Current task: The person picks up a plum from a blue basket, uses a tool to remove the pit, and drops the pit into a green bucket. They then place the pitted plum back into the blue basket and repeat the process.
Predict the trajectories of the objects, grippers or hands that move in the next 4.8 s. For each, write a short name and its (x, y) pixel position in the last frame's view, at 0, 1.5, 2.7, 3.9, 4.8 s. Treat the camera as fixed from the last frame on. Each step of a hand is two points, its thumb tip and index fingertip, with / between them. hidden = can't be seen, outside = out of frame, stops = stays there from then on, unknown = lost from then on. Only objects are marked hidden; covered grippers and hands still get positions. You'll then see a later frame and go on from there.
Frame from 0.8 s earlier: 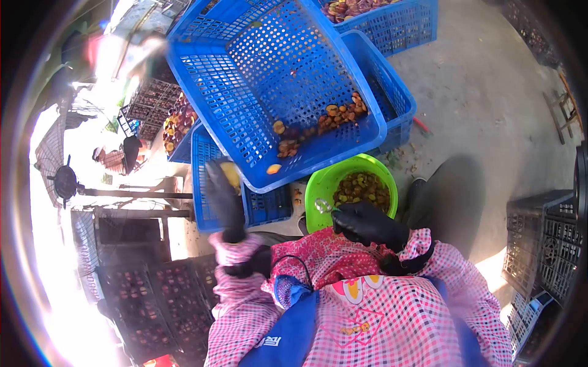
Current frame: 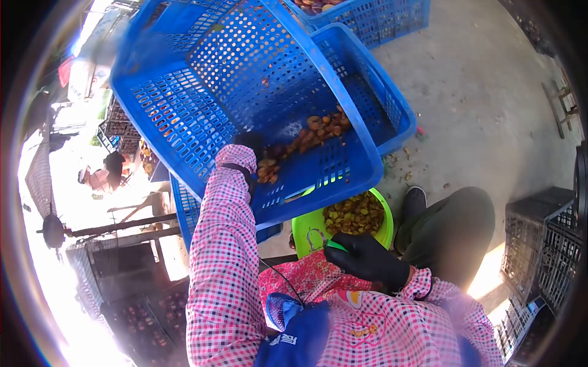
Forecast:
green-handled pitting tool: (329, 243) (335, 271) (335, 254) (330, 247) (325, 272)
yellow plum half: hidden hidden (255, 182) (312, 237) (269, 236)
left hand: (261, 149)/(259, 137) (285, 243)/(330, 238) (278, 195)/(268, 175) (288, 229)/(314, 215) (233, 229)/(264, 230)
right hand: (327, 258)/(333, 254) (333, 267)/(334, 282) (328, 265)/(327, 243) (329, 261)/(338, 249) (330, 282)/(333, 292)

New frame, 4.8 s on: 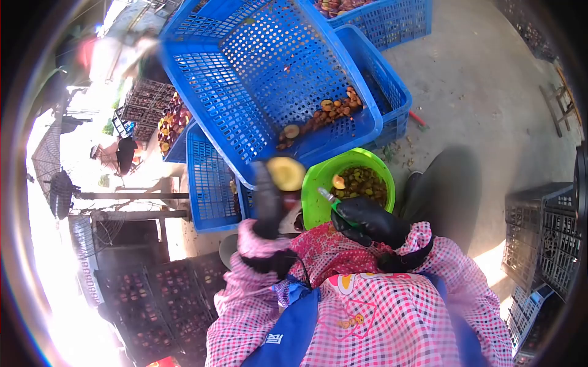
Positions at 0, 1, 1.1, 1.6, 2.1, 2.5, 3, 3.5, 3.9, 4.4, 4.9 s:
green-handled pitting tool: (334, 202) (345, 169) (340, 172) (332, 189) (334, 200) (328, 215) (336, 196) (346, 171) (326, 193) (326, 199) (333, 198)
yellow plum half: (291, 131) (300, 115) (310, 137) (316, 176) (324, 176) hidden hidden hidden hidden hidden hidden
yellow plum half: hidden hidden hidden (286, 134) (286, 134) (286, 134) (293, 114) (297, 101) (308, 181) (320, 183) (193, 196)
left hand: (254, 162)/(281, 168) (306, 116)/(308, 113) (307, 125)/(315, 125) (287, 158)/(327, 160) (290, 150)/(335, 168) (207, 158)/(222, 157) (281, 129)/(276, 128) (300, 106)/(301, 103) (288, 163)/(316, 162) (298, 165)/(331, 171) (190, 190)/(195, 181)
right hand: (339, 210)/(341, 228) (342, 182)/(347, 175) (337, 184)/(343, 179) (329, 200)/(338, 196) (338, 197)/(337, 221) (329, 225)/(336, 225) (337, 208)/(347, 203) (342, 181)/(347, 177) (323, 203)/(332, 199) (330, 201)/(337, 222) (331, 207)/(338, 207)

